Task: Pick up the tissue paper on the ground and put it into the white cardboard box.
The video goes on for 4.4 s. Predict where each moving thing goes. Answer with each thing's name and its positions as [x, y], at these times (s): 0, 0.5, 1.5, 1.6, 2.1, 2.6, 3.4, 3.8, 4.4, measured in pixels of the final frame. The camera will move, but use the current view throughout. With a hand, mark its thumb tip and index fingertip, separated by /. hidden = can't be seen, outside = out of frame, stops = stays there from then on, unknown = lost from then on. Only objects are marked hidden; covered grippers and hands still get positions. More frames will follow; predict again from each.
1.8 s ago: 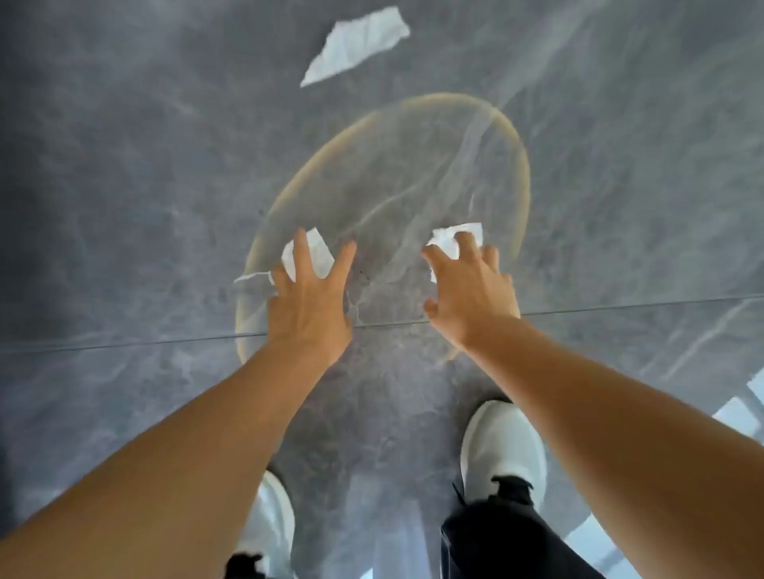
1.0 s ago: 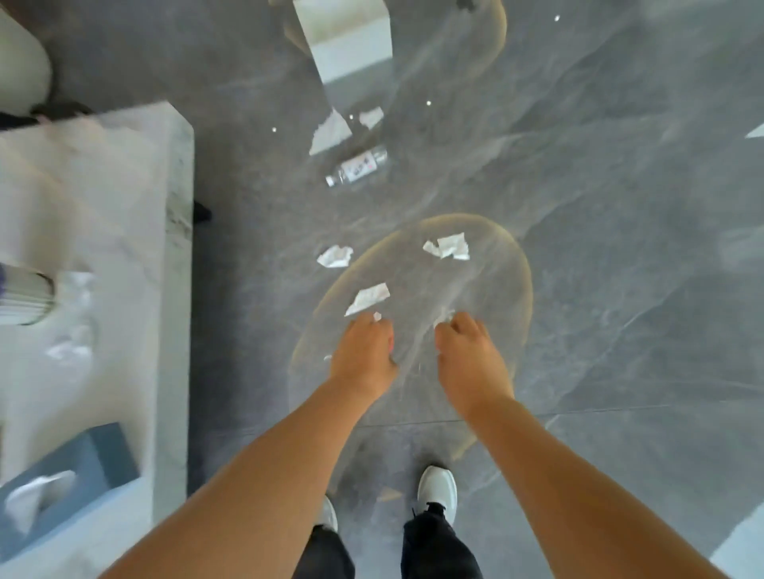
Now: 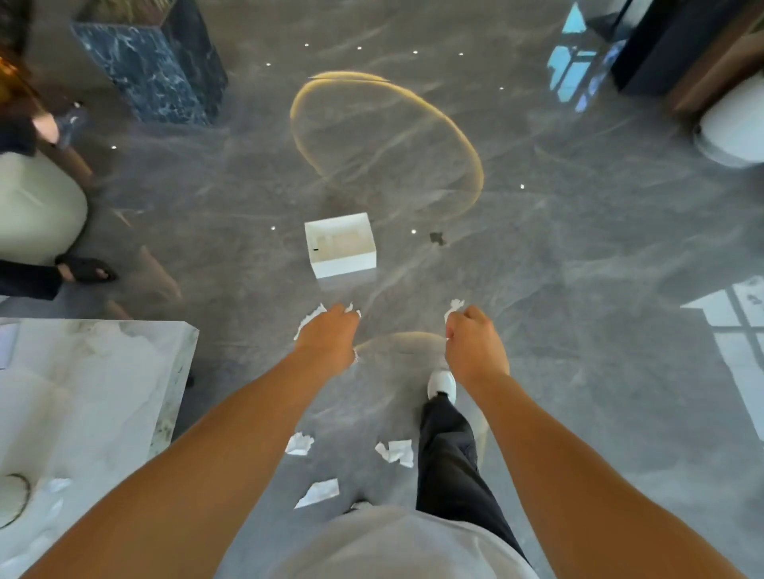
white tissue scrap with thin tail: [351, 309] [355, 205] [339, 222] hidden hidden hidden hidden hidden hidden
squarish white tissue scrap: [455, 308] [442, 181] [359, 220] [356, 226] hidden hidden hidden hidden hidden
large triangular white tissue: [310, 318] [310, 318] [310, 318] [310, 318] [310, 318] [310, 318] [328, 298] [332, 243] [322, 228]
small white tissue scrap: [351, 316] [351, 316] [351, 316] [351, 316] [351, 316] [351, 316] hidden hidden [347, 225]
left hand: [347, 346]/[348, 325] [358, 231]/[360, 224] [342, 224]/[341, 221] [346, 238]/[338, 235] [356, 276]/[350, 276] [351, 315]/[339, 315] [336, 294]/[335, 297] [345, 241]/[344, 242] [344, 229]/[332, 226]
right hand: [467, 338]/[454, 331] [452, 191]/[445, 199] [362, 217]/[360, 219] [359, 227]/[356, 227] [370, 239]/[367, 243] [357, 301]/[345, 301] [353, 281]/[350, 284] [344, 221]/[342, 223] [351, 216]/[340, 214]

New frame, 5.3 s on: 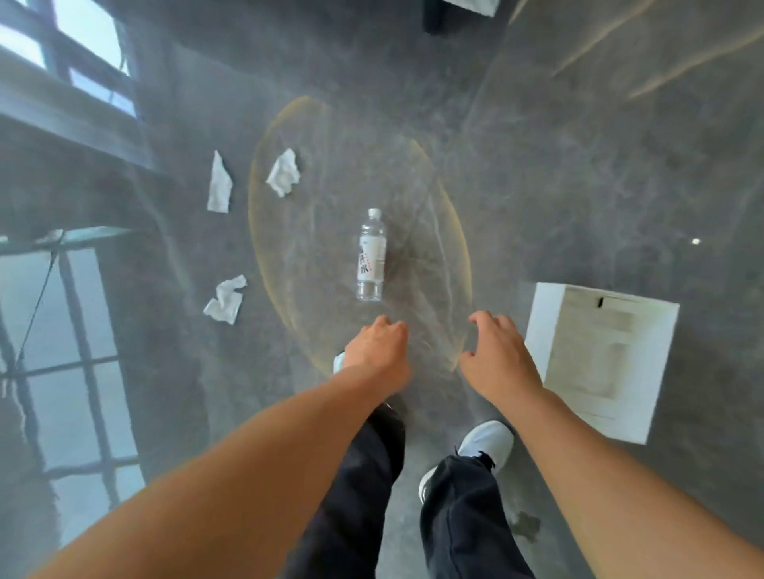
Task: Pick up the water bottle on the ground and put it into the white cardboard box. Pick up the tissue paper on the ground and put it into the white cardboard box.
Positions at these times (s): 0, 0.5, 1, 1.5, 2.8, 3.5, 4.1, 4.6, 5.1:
clear plastic water bottle: [371, 257] [371, 257] [360, 260] [392, 275] [622, 341] hidden hidden hidden hidden
crumpled white tissue piece: [283, 173] [283, 173] [286, 167] [360, 257] hidden hidden hidden hidden hidden
twisted white tissue piece: [226, 301] [226, 301] [226, 301] [226, 301] [226, 301] [226, 301] [226, 301] [238, 290] [201, 258]
long pointed white tissue strip: [220, 185] [220, 185] [220, 185] [220, 185] [220, 185] [220, 185] [220, 185] [222, 178] [231, 197]
left hand: [393, 357]/[400, 341] [280, 258]/[282, 241] [301, 199]/[300, 175] [342, 261]/[347, 261] [565, 356]/[571, 335] [256, 324]/[265, 308] [196, 308]/[190, 288] [235, 301]/[233, 294] [194, 272]/[194, 269]
right hand: [469, 349]/[472, 319] [343, 260]/[360, 225] [347, 259]/[367, 220] [369, 273]/[402, 223] [641, 407]/[678, 366] [346, 305]/[358, 297] [185, 242]/[188, 225] [232, 208]/[225, 207] [224, 224]/[221, 224]

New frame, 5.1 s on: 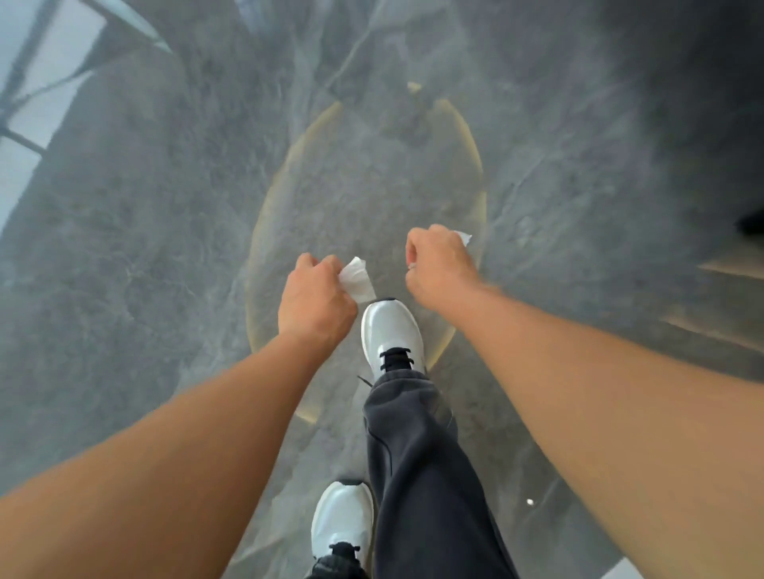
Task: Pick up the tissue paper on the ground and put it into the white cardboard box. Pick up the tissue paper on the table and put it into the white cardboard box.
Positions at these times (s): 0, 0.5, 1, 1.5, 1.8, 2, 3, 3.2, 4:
twisted white tissue piece: [356, 279] [562, 544] outside outside hidden hidden hidden hidden hidden
long pointed white tissue strip: [461, 239] [631, 569] outside outside outside stops
left hand: [332, 290]/[337, 289] [541, 563]/[548, 553] outside outside outside outside unknown
right hand: [423, 262]/[414, 256] outside outside outside outside outside outside outside outside

